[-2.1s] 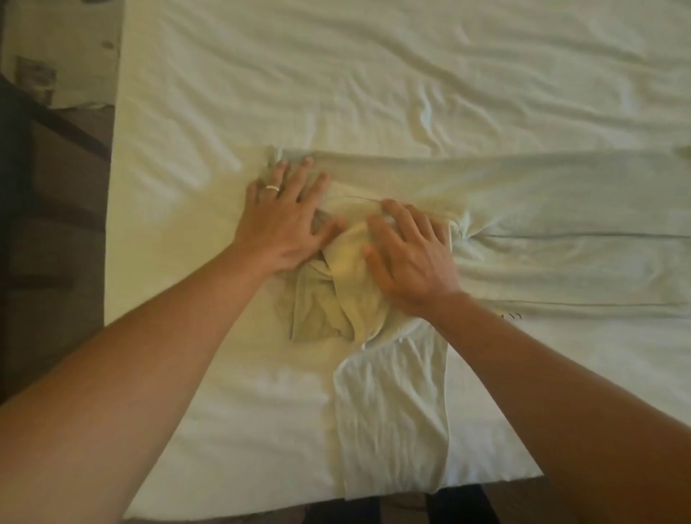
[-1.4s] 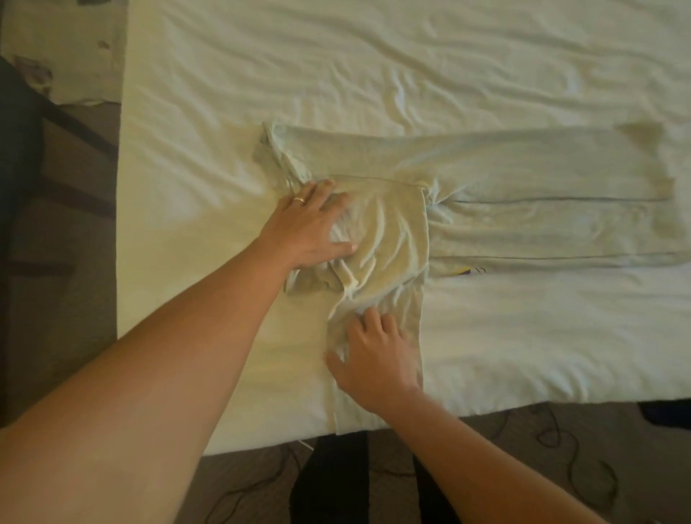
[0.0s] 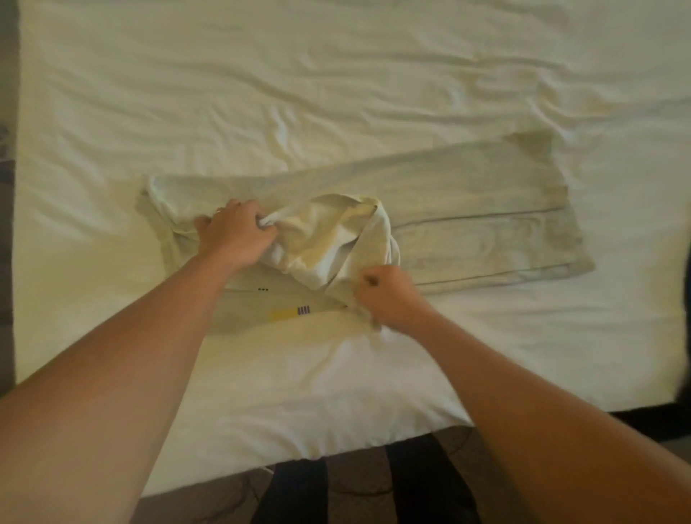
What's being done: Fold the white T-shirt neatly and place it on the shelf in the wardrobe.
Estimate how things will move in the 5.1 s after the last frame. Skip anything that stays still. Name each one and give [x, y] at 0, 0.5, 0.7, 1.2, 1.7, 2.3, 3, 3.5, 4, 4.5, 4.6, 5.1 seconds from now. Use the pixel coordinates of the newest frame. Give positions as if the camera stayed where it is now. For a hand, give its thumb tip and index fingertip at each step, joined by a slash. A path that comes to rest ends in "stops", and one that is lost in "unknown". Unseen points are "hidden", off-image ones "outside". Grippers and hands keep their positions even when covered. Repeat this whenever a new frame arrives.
white NEPA T-shirt: [373, 232] [382, 227] [376, 226] [379, 227] [377, 233] [360, 229] [358, 227] [367, 216] [381, 221] [368, 227] [304, 256] [287, 239]
left hand: [268, 226]/[261, 229] [260, 187]/[254, 197] [256, 177]/[243, 174] [325, 219]/[293, 197] [321, 228]/[293, 197] [213, 242]/[222, 223] [190, 231]/[196, 220] [388, 256]/[368, 215] [392, 256]/[368, 218] [343, 185]/[354, 200] [284, 184]/[323, 204] [258, 242]/[266, 240]
right hand: [366, 293]/[368, 301] [535, 156]/[531, 159] [537, 148]/[533, 149] [535, 166]/[539, 169] [471, 212]/[481, 173] [281, 280]/[288, 271] [306, 273]/[302, 272] [526, 207]/[547, 198] [526, 193]/[535, 201] [408, 186]/[412, 179] [313, 211]/[322, 203] [316, 244]/[335, 200]

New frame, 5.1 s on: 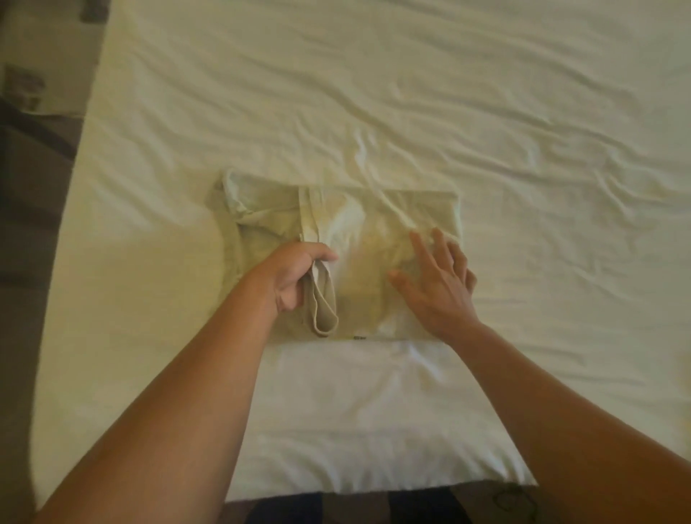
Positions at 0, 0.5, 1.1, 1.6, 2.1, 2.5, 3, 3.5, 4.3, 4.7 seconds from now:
white NEPA T-shirt: [362, 263] [310, 262] [318, 265] [324, 261] [326, 264] [326, 263] [331, 265] [327, 168] [333, 310] [328, 309]
left hand: [335, 261]/[341, 260] [251, 253]/[259, 246] [238, 191]/[228, 199] [287, 226]/[249, 189] [293, 299]/[275, 255] [275, 221]/[273, 178] [279, 188]/[261, 200] [242, 214]/[219, 200] [302, 300]/[281, 270] [249, 291]/[219, 303]
right hand: [391, 273]/[412, 232] [318, 292]/[336, 244] [348, 246]/[356, 228] [350, 244]/[358, 206] [370, 310]/[373, 265] [393, 220]/[391, 188] [405, 205]/[415, 204] [451, 197]/[454, 184] [373, 307]/[376, 267] [421, 284]/[438, 273]

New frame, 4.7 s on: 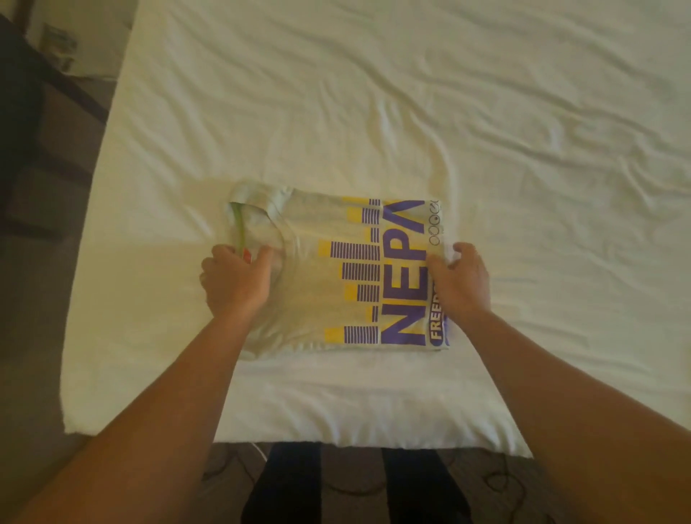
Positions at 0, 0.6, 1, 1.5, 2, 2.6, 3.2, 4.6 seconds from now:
white NEPA T-shirt: [340, 272] [328, 254] [178, 119] hidden hidden hidden hidden hidden
left hand: [266, 248]/[237, 259] [244, 224]/[243, 225] unknown
right hand: [432, 255]/[450, 247] [428, 223]/[433, 234] outside unknown

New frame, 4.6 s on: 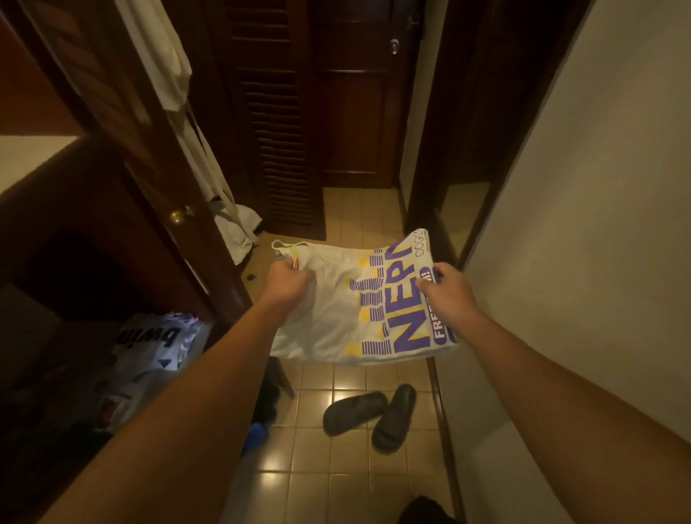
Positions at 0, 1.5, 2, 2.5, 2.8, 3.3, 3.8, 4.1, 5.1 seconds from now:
white NEPA T-shirt: [360, 304] [283, 142] [234, 131] [179, 153] [163, 190] [156, 239] [118, 245] [126, 255] [126, 257]
left hand: [309, 271]/[312, 262] [247, 121]/[243, 125] [199, 117]/[197, 120] [156, 148]/[147, 147] [141, 187]/[128, 188] [140, 241]/[135, 237] [96, 251]/[83, 249] [113, 266]/[92, 272] [139, 258]/[123, 265]
right hand: [417, 276]/[426, 270] [305, 115]/[305, 109] [245, 103]/[240, 99] [186, 124]/[171, 120] [170, 165]/[158, 161] [161, 218]/[152, 214] [128, 219]/[119, 215] [143, 230]/[136, 226] [152, 242]/[131, 235]

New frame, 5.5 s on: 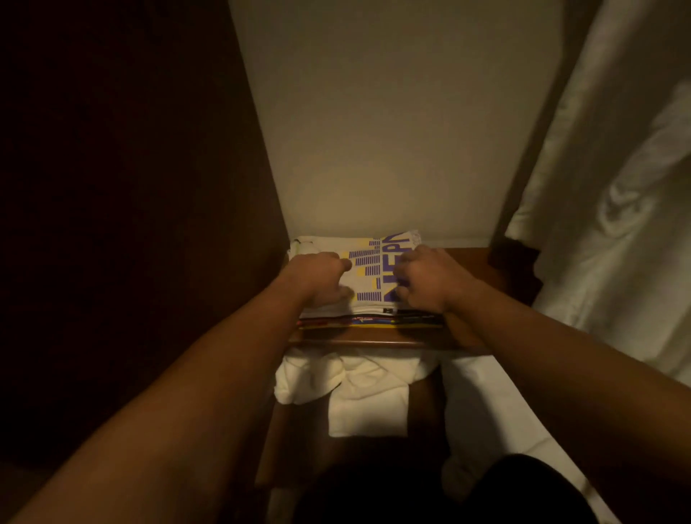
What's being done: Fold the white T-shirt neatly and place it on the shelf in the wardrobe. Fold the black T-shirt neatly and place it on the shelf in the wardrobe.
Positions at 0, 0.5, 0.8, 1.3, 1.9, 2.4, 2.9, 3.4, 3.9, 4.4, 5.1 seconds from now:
left hand: [351, 286]/[346, 264] [301, 123]/[286, 131] unknown
right hand: [395, 288]/[400, 274] [405, 99]/[425, 120] unknown

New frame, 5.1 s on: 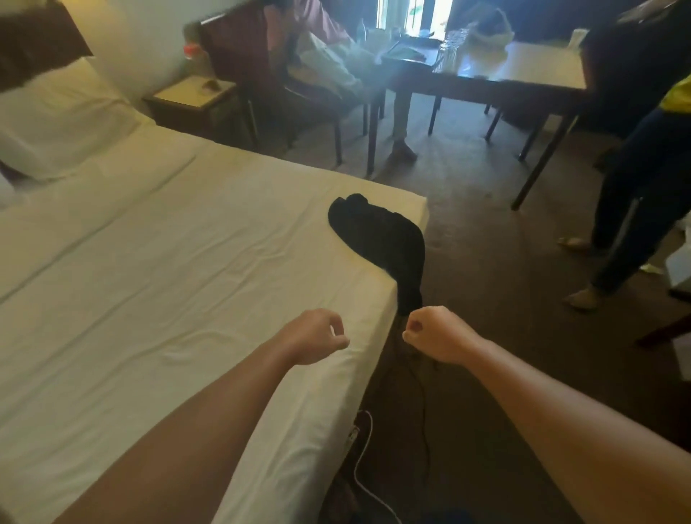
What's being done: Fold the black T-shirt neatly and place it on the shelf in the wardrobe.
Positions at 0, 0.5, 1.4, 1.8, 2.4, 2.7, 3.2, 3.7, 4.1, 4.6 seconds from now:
black long-sleeved T-shirt: [383, 238] [383, 238] [383, 238] [372, 236] [249, 168] [97, 152] outside outside [16, 141] [5, 154]
left hand: [350, 338]/[343, 338] [346, 225]/[341, 230] [333, 211]/[331, 216] [325, 210]/[323, 215] [163, 116]/[182, 130] [12, 64]/[9, 71] outside outside outside outside
right hand: [407, 334]/[410, 341] [365, 238]/[366, 243] [361, 219]/[366, 202] [360, 211]/[361, 213] [237, 103]/[235, 102] [93, 69]/[107, 71] outside outside [16, 25]/[19, 38] outside

